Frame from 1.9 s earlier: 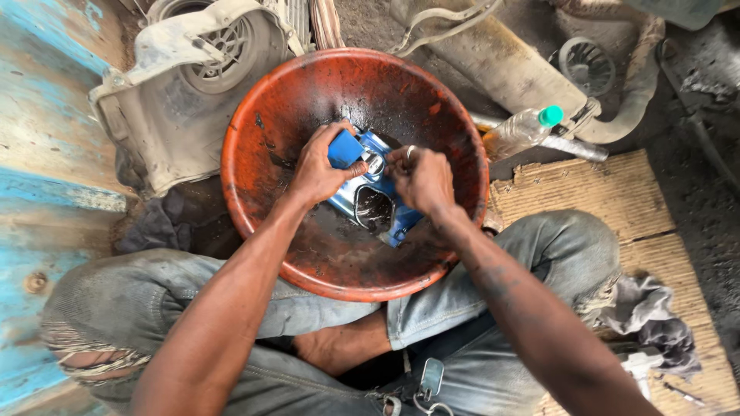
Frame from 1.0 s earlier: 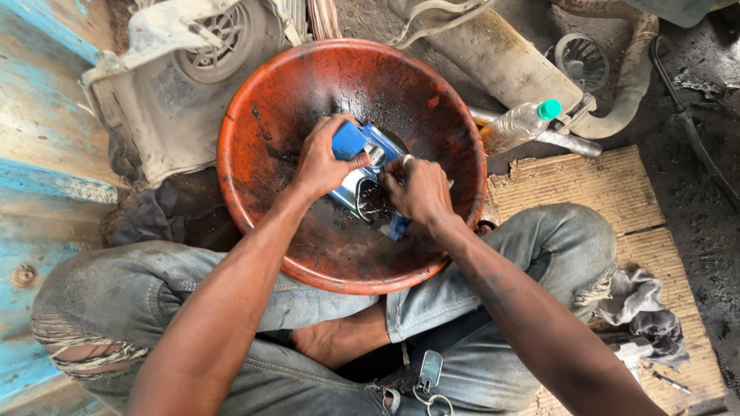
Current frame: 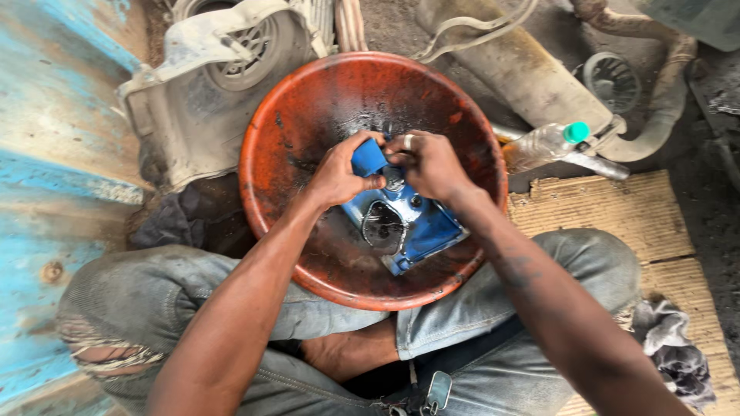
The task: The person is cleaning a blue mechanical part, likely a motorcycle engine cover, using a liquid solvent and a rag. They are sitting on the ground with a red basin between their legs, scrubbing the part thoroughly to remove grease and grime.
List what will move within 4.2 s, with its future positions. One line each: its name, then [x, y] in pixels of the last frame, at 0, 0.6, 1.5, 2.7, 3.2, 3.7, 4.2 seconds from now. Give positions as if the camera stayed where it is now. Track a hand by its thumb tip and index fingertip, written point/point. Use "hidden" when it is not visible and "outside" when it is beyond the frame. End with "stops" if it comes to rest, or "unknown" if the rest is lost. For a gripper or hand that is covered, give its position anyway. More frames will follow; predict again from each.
small dark oily rag: [393, 154] [393, 153] [411, 188] [421, 196] [406, 229] [391, 261] hidden
right hand: [410, 162]/[387, 150] [419, 175]/[394, 158] [419, 193]/[412, 188] [419, 196]/[421, 188] [422, 219]/[422, 208] [413, 266]/[396, 259] [384, 271]/[377, 265]

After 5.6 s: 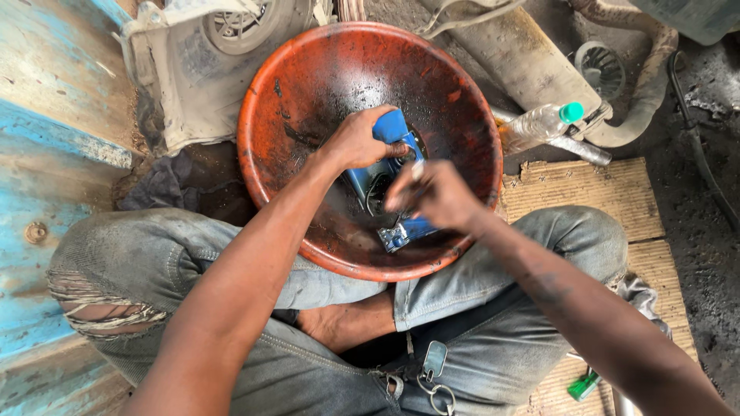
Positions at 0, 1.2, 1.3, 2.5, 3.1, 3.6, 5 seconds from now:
blue metal engine bracket: [393, 173] [375, 150] [376, 142] [400, 140] [391, 140] [384, 138] [384, 115]
small dark oily rag: hidden hidden hidden [391, 176] [426, 163] [390, 186] [345, 151]
left hand: [405, 154]/[395, 112] [372, 225]/[365, 227] [374, 217]/[361, 220] [367, 198]/[363, 183] [346, 158]/[349, 151] [332, 125]/[353, 141] [328, 123]/[342, 132]
right hand: [394, 202]/[392, 201] [385, 220]/[373, 205] [389, 212]/[370, 204] [400, 170]/[394, 163] [445, 160]/[441, 152] [404, 194]/[397, 175] [356, 153]/[346, 137]

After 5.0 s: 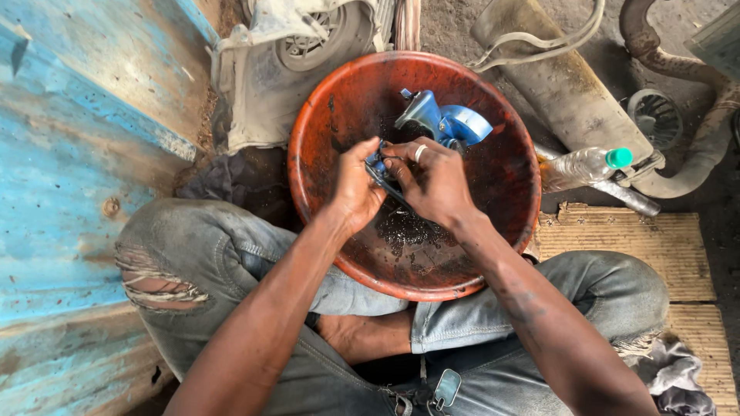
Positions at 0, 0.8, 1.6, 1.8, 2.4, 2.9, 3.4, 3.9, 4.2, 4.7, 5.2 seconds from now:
blue metal engine bracket: [425, 136] [417, 146] [427, 150] [434, 146] [432, 135] [412, 136] [424, 147] [413, 144] [414, 151] [409, 153] [421, 148]
small dark oily rag: [386, 165] [410, 175] [415, 196] hidden hidden hidden hidden hidden hidden [409, 209] hidden
left hand: [373, 139]/[385, 148] [367, 136]/[378, 144] [366, 127]/[383, 147] [373, 123]/[391, 146] [371, 120]/[399, 132] [372, 119]/[399, 143] [380, 118]/[388, 135] [352, 113]/[361, 144] [360, 114]/[361, 142] [359, 118]/[357, 144] [371, 127]/[375, 146]
right hand: [396, 168]/[389, 153] [413, 175]/[406, 168] [425, 193]/[401, 189] [404, 199]/[394, 185] [384, 163]/[388, 152] [403, 192]/[411, 185] [438, 199]/[435, 191] [404, 177]/[398, 170] [399, 186]/[390, 182] [404, 204]/[398, 195] [398, 188]/[390, 184]

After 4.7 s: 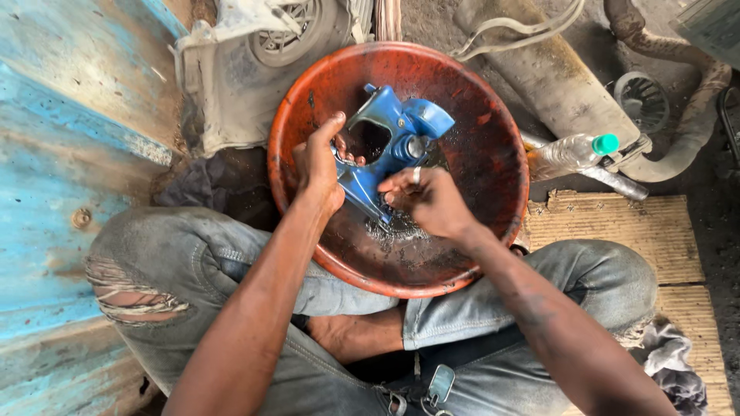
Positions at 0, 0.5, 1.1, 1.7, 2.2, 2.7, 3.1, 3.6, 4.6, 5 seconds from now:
blue metal engine bracket: [393, 148] [406, 142] [390, 130] [391, 134] [386, 153] [385, 153] [394, 155] stops
left hand: [340, 114]/[340, 140] [354, 122]/[358, 142] [347, 109]/[361, 115] [332, 112]/[343, 130] [334, 122]/[344, 139] [327, 127]/[338, 142] [321, 131]/[336, 145] [319, 130]/[336, 145] [324, 123]/[337, 142] [325, 123]/[355, 140]
right hand: [390, 200]/[383, 192] [383, 185]/[375, 181] [369, 202]/[360, 172] [374, 189]/[347, 174] [360, 162]/[348, 153] [394, 193]/[377, 180] [352, 199]/[349, 188] [354, 200]/[349, 187] [329, 195]/[329, 180] [335, 174]/[352, 166]

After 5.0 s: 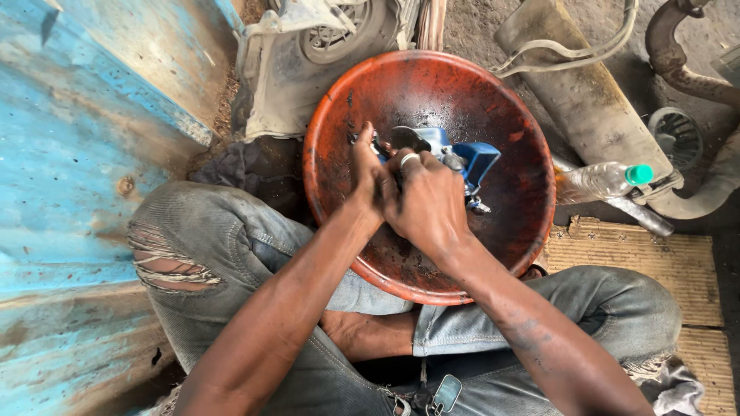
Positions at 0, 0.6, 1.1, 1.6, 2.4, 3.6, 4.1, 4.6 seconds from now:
small dark oily rag: hidden hidden hidden hidden [493, 179] hidden hidden [436, 207]
left hand: [367, 122]/[394, 141] [375, 113]/[396, 141] [372, 113]/[392, 138] [371, 115]/[389, 138] [366, 96]/[389, 114] [395, 98]/[413, 114] [409, 106]/[424, 122] [383, 97]/[403, 115]
right hand: [378, 171]/[395, 165] [402, 184]/[393, 173] [399, 202]/[400, 194] [419, 203]/[411, 194] [490, 177]/[498, 176] [420, 175]/[422, 166] [433, 200]/[426, 180] [443, 201]/[446, 202]

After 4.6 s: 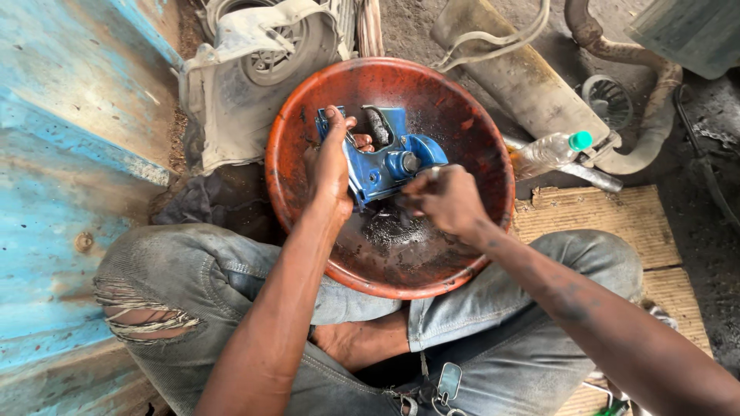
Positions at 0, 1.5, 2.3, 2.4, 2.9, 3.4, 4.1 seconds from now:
blue metal engine bracket: [382, 159] [375, 151] [401, 144] [407, 146] [410, 115] [433, 117] [428, 184]
small dark oily rag: [402, 206] [379, 192] [418, 174] [423, 172] [447, 161] [477, 145] [426, 165]
left hand: [332, 110]/[355, 124] [313, 96]/[350, 108] [325, 88]/[350, 110] [353, 97]/[363, 112] [417, 138]/[424, 156] [464, 192]/[448, 153] [422, 208]/[420, 179]
right hand: [408, 199]/[411, 199] [392, 192]/[380, 186] [432, 203]/[433, 193] [437, 198]/[441, 186] [441, 164]/[442, 151] [474, 142]/[476, 139] [420, 167]/[424, 163]

